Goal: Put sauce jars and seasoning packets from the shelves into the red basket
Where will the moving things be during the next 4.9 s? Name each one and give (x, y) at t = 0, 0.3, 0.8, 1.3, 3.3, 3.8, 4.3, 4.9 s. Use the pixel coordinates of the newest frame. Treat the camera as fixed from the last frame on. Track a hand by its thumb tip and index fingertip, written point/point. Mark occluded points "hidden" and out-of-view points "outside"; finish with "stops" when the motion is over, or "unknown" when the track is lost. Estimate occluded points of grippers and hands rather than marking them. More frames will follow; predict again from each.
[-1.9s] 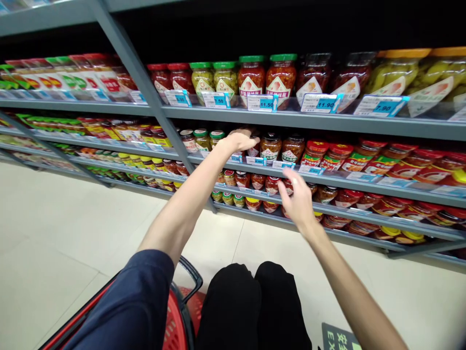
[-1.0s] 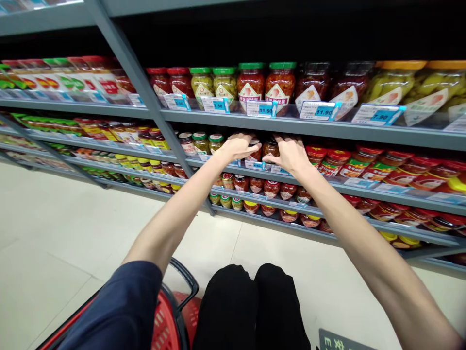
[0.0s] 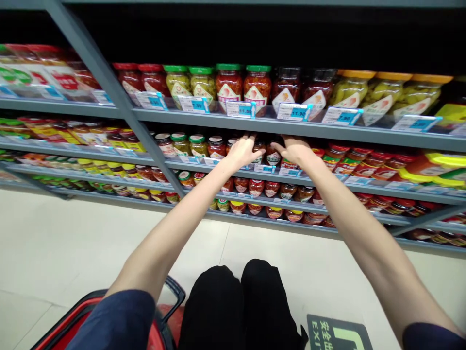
red-lidded chili sauce jar: hidden hidden hidden hidden hidden hidden (94, 334) (272, 232)
right hand: (272, 144)/(277, 134) (274, 151)/(287, 140) (280, 157)/(288, 143) (275, 152)/(290, 141) (256, 289)/(261, 269) (259, 285)/(261, 268) (255, 263)/(249, 247) (286, 235)/(260, 238)

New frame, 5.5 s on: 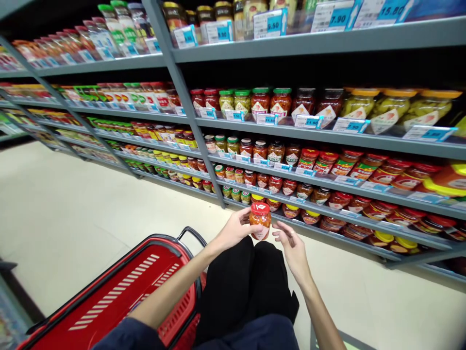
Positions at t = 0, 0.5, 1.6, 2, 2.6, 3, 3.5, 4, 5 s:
red-lidded chili sauce jar: (260, 220) (268, 235) hidden hidden hidden outside outside outside outside
left hand: (264, 229)/(264, 211) (267, 246)/(274, 221) unknown
right hand: (278, 231)/(276, 222) (270, 240)/(273, 223) unknown

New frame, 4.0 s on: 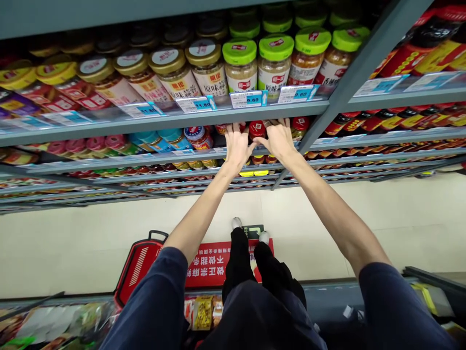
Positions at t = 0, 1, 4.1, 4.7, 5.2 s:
red-lidded chili sauce jar: (257, 130) (241, 132) stops
sauce jar with blue-and-white lid: hidden hidden (132, 271) (77, 239) (163, 236)
left hand: (262, 140)/(251, 129) (241, 145)/(238, 148) (136, 271)/(131, 266) (4, 250)/(67, 230) (123, 265)/(169, 241)
right hand: (250, 135)/(262, 124) (256, 146)/(255, 145) (165, 268)/(172, 264) (85, 258)/(105, 230) (193, 230)/(149, 250)

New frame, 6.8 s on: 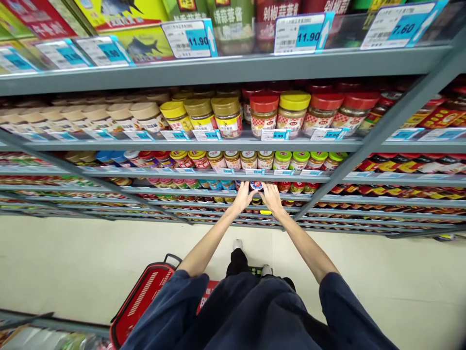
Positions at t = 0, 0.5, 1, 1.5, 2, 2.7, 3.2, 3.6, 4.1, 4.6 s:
left hand: (257, 190)/(254, 180) (256, 186)/(256, 185) (249, 195)/(250, 192) (250, 192)/(251, 190) (245, 187)/(243, 186) (246, 185)/(246, 188) (228, 235)/(229, 231) unknown
right hand: (259, 192)/(260, 183) (258, 188)/(261, 182) (265, 195)/(265, 192) (263, 194)/(262, 192) (257, 189)/(259, 185) (259, 188)/(260, 186) (259, 246)/(258, 245) (219, 292)/(224, 296) (196, 302)/(204, 304) (191, 305)/(199, 308)

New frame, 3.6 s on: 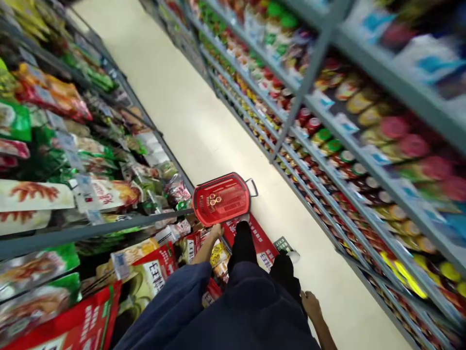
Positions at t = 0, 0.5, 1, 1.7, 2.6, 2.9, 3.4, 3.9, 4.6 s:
yellow jar with red-and-gold lid: (218, 199) (215, 198) (223, 203) (368, 319) (389, 296) (323, 196) (347, 115) (362, 104) (366, 117)
right hand: (299, 286)/(302, 295) (262, 252)/(264, 257) (258, 250)/(259, 256) (358, 332)/(356, 297) (400, 317)/(361, 279) (332, 212)/(356, 187) (347, 116)/(369, 99) (357, 106)/(376, 94) (360, 120)/(370, 112)

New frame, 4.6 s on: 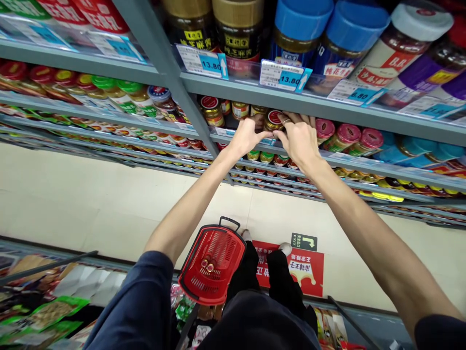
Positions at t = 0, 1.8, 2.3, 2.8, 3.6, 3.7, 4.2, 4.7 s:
yellow jar with red-and-gold lid: (210, 267) (210, 267) (211, 265) (212, 261) (292, 264) (287, 253) (243, 205) (245, 143)
left hand: (273, 134)/(270, 123) (221, 272)/(218, 273) unknown
right hand: (274, 131)/(275, 119) (280, 273)/(280, 271) (272, 253)/(275, 251) (266, 258)/(265, 257) (305, 249)/(275, 257) (302, 243)/(272, 246) (265, 224)/(263, 198) (241, 155)/(247, 127)

